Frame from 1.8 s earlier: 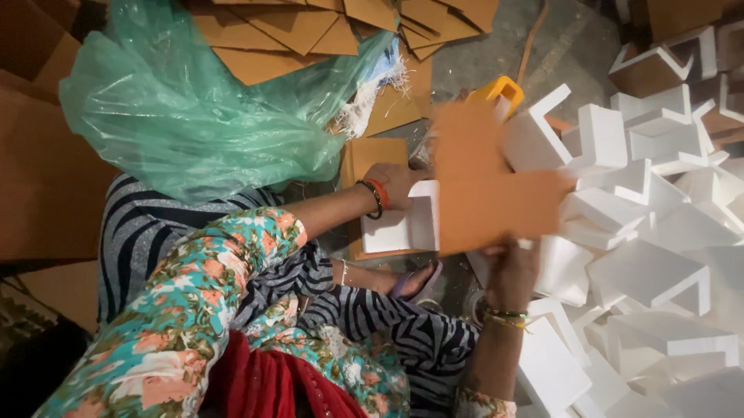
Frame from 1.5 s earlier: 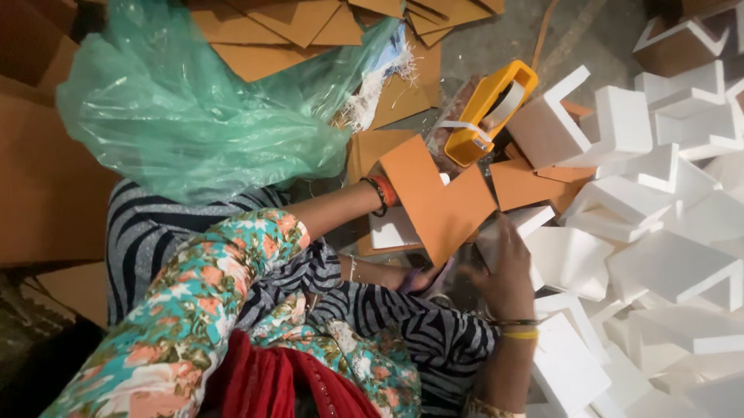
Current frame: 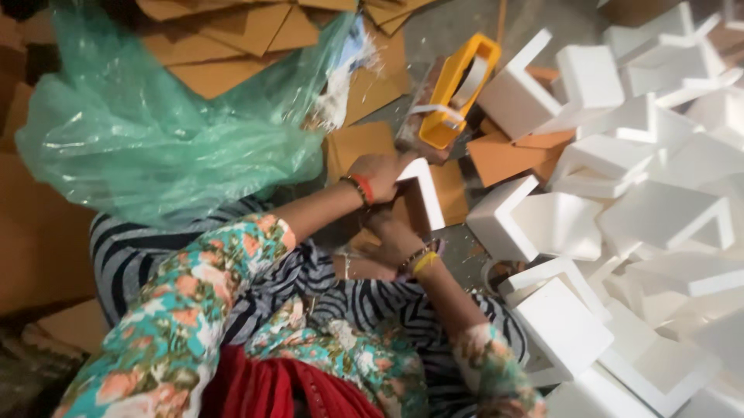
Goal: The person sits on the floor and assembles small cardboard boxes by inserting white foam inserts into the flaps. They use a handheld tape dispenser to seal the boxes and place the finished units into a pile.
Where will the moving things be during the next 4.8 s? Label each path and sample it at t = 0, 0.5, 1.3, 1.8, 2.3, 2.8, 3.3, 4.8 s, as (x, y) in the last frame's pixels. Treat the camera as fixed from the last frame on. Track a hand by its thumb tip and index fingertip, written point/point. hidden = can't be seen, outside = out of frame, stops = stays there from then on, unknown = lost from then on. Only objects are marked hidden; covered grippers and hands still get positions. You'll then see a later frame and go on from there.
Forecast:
white foam corner insert: (416, 197) (421, 202) (412, 153) (426, 150) (426, 149) (426, 150) (425, 193) (420, 149)
orange L-shaped cardboard liner: (405, 211) (400, 215) (392, 189) (407, 179) (411, 181) (409, 179) (401, 206) (398, 185)
tan L-shaped cardboard cover: (444, 200) (457, 194) (419, 164) (427, 159) (427, 158) (427, 159) (435, 175) (416, 160)
left hand: (405, 187)/(416, 154) (393, 194)/(416, 159) (418, 169)/(410, 111) (419, 152)/(425, 139) (412, 155)/(424, 132) (400, 152)/(424, 135) (404, 180)/(435, 183) (413, 157)/(423, 137)
right hand: (357, 247)/(359, 222) (479, 186)/(498, 184) (431, 174)/(437, 155) (477, 108)/(471, 119) (428, 174)/(445, 168) (458, 134)/(455, 136) (453, 177)/(444, 176) (427, 178)/(424, 188)

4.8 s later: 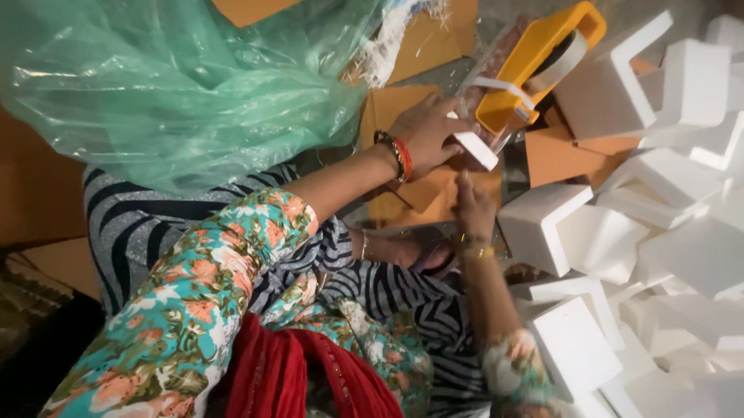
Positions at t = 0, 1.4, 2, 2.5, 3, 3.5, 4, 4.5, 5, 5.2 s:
white foam corner insert: (467, 145) (442, 144) (468, 150) (471, 145) (472, 164) (504, 127) (444, 145) (438, 163) (439, 165) (445, 170)
orange L-shaped cardboard liner: (432, 180) (426, 176) (430, 177) (433, 177) (434, 182) (465, 143) hidden hidden hidden hidden
tan L-shaped cardboard cover: (459, 157) (442, 141) (461, 160) (464, 155) (466, 167) (495, 138) (464, 165) (455, 179) (457, 184) (459, 188)
left hand: (457, 152)/(474, 131) (453, 123)/(457, 111) (458, 155)/(472, 139) (455, 151)/(477, 131) (478, 156)/(489, 147) (466, 97)/(469, 48) (457, 136)/(457, 103) (465, 145)/(465, 121) (465, 158)/(464, 124) (470, 185)/(472, 131)
right hand: (464, 174)/(456, 182) (461, 172)/(487, 145) (537, 121)/(517, 136) (450, 164)/(476, 141) (480, 155)/(475, 150) (519, 154)/(512, 133) (535, 103)/(524, 107) (478, 164)/(468, 168) (480, 151)/(497, 142) (493, 109)/(487, 121)

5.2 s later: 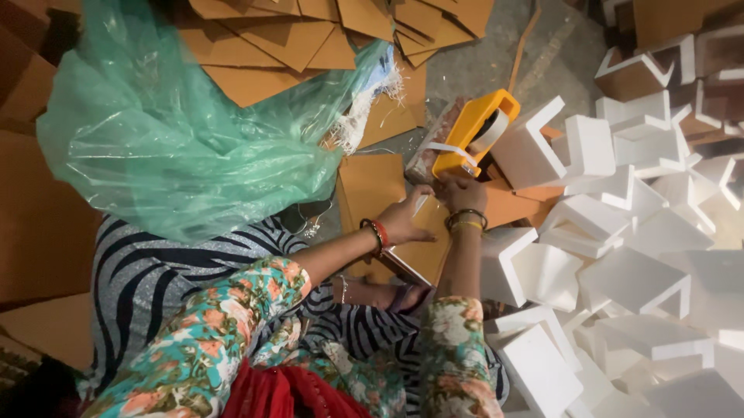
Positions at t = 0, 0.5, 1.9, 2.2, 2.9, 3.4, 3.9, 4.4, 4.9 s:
white foam corner insert: (412, 226) (444, 243) hidden hidden hidden hidden hidden hidden hidden
tan L-shaped cardboard cover: (425, 242) (432, 278) hidden hidden hidden hidden hidden hidden hidden
white foam corner insert: (529, 145) (529, 145) (495, 224) (415, 249) (393, 263) (406, 240) (402, 251) (411, 251) (391, 262)
orange L-shaped cardboard liner: (511, 203) (511, 203) (511, 203) (511, 203) (511, 203) (511, 203) (511, 203) (547, 196) (420, 231)
tan L-shaped cardboard cover: (370, 209) (370, 209) (370, 209) (370, 209) (374, 223) (386, 214) (400, 238) (423, 243) (423, 243)
left hand: (435, 238)/(430, 192) (426, 285)/(473, 240) (381, 206)/(379, 156) (375, 206)/(376, 164) (378, 181)/(378, 154) (384, 173)/(388, 153) (402, 236)/(423, 203) (406, 235)/(428, 204) (418, 226)/(428, 196)
right hand: (446, 172)/(443, 181) (487, 235)/(485, 213) (469, 230)/(514, 218) (415, 249)/(431, 214) (412, 240)/(414, 199) (427, 245)/(450, 229) (429, 237)/(437, 222) (565, 223)/(571, 218) (426, 277)/(444, 239)

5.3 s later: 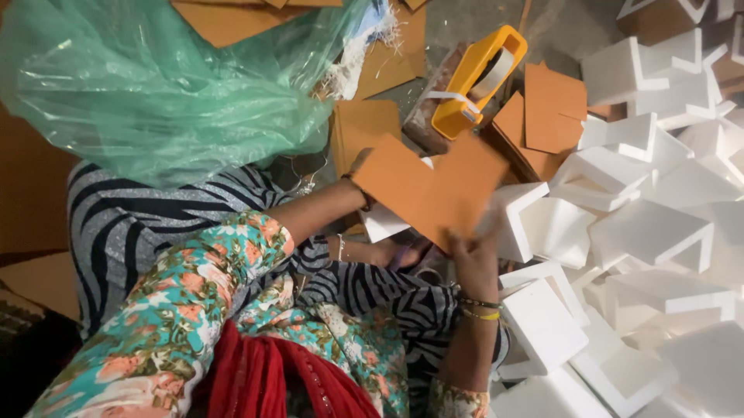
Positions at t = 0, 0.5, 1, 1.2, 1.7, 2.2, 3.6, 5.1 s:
white foam corner insert: (389, 215) (394, 221) (430, 194) (433, 194) (410, 194) (416, 157) (431, 149) (426, 156)
orange L-shaped cardboard liner: (432, 195) (415, 181) (414, 201) (413, 207) (390, 214) (398, 197) (402, 174) (407, 178)
tan L-shaped cardboard cover: (429, 184) (429, 184) (429, 184) (429, 184) (453, 203) (432, 172) (425, 149) (427, 158)
left hand: (417, 176)/(424, 158) (427, 171)/(426, 156) (426, 173)/(429, 157) (435, 183)/(433, 158) (396, 189)/(421, 154) (411, 177)/(403, 117) (406, 144)/(429, 131) (421, 158)/(435, 139)
right hand: (452, 232)/(497, 206) (421, 227)/(415, 186) (381, 242)/(386, 205) (368, 239)/(387, 200) (469, 184)/(484, 184) (441, 158)/(438, 166) (466, 130)/(456, 133) (498, 80)/(492, 89)

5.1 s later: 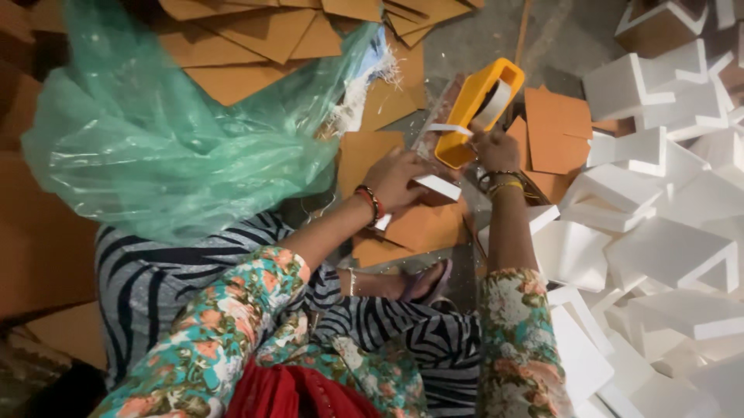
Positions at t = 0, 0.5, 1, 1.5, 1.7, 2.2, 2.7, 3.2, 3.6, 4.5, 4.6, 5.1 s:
white foam corner insert: (428, 188) (426, 188) (436, 185) (436, 218) (431, 232) (409, 164) (433, 180) stops
orange L-shaped cardboard liner: (413, 215) (407, 219) (421, 212) (408, 233) (403, 241) (400, 196) (406, 207) (404, 209) (405, 214) stops
tan L-shaped cardboard cover: (430, 197) (424, 197) (435, 193) (439, 209) (430, 208) (413, 162) (430, 188) (429, 187) (432, 191) stops
left hand: (424, 190)/(435, 172) (421, 191)/(434, 171) (422, 181)/(444, 170) (417, 208)/(444, 212) (411, 221)/(438, 226) (406, 156)/(407, 144) (429, 181)/(430, 168) (427, 180)/(429, 167) (428, 182)/(431, 170) stops
right hand: (489, 113)/(485, 122) (426, 209)/(441, 208) (466, 152)/(460, 155) (446, 206)/(442, 204) (447, 207)/(444, 197) (432, 191)/(448, 171) (491, 129)/(483, 137) (435, 197)/(438, 196) (424, 190)/(452, 173) (426, 205)/(445, 182) (441, 204)/(453, 187) (476, 164)/(464, 164)

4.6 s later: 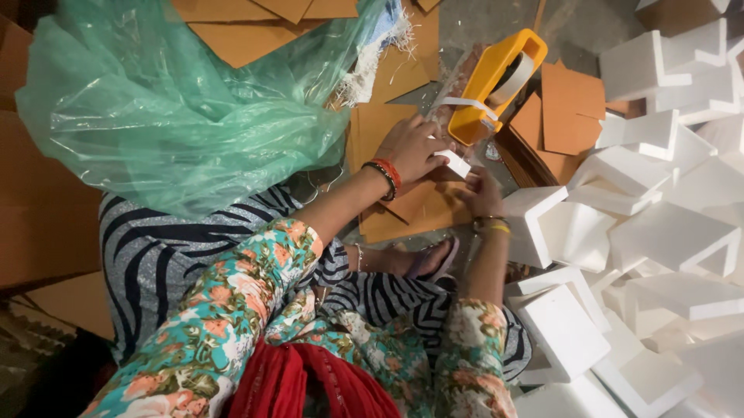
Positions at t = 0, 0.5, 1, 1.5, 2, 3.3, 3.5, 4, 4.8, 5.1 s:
white foam corner insert: (451, 163) (450, 162) (448, 174) (438, 154) (418, 166) (432, 180) (443, 178) (477, 209) hidden hidden
orange L-shaped cardboard liner: (418, 195) (419, 195) (418, 196) (409, 176) hidden hidden hidden hidden hidden hidden
tan L-shaped cardboard cover: (446, 173) (446, 173) (447, 178) (434, 166) (438, 191) (460, 196) (463, 204) (454, 237) hidden hidden
left hand: (445, 163)/(447, 150) (446, 165)/(449, 149) (439, 173)/(452, 162) (422, 135)/(412, 101) (436, 156)/(432, 136) (462, 187)/(457, 145) (461, 199)/(471, 156) (448, 261)/(509, 229) (390, 155)/(389, 149) (391, 159)/(392, 145)
right hand: (455, 184)/(468, 166) (494, 142)/(481, 142) (453, 157)/(450, 153) (473, 173)/(468, 155) (494, 128)/(492, 124) (479, 134)/(480, 138) (490, 146)/(483, 148) (497, 209)/(506, 189) outside (563, 196)/(565, 178)

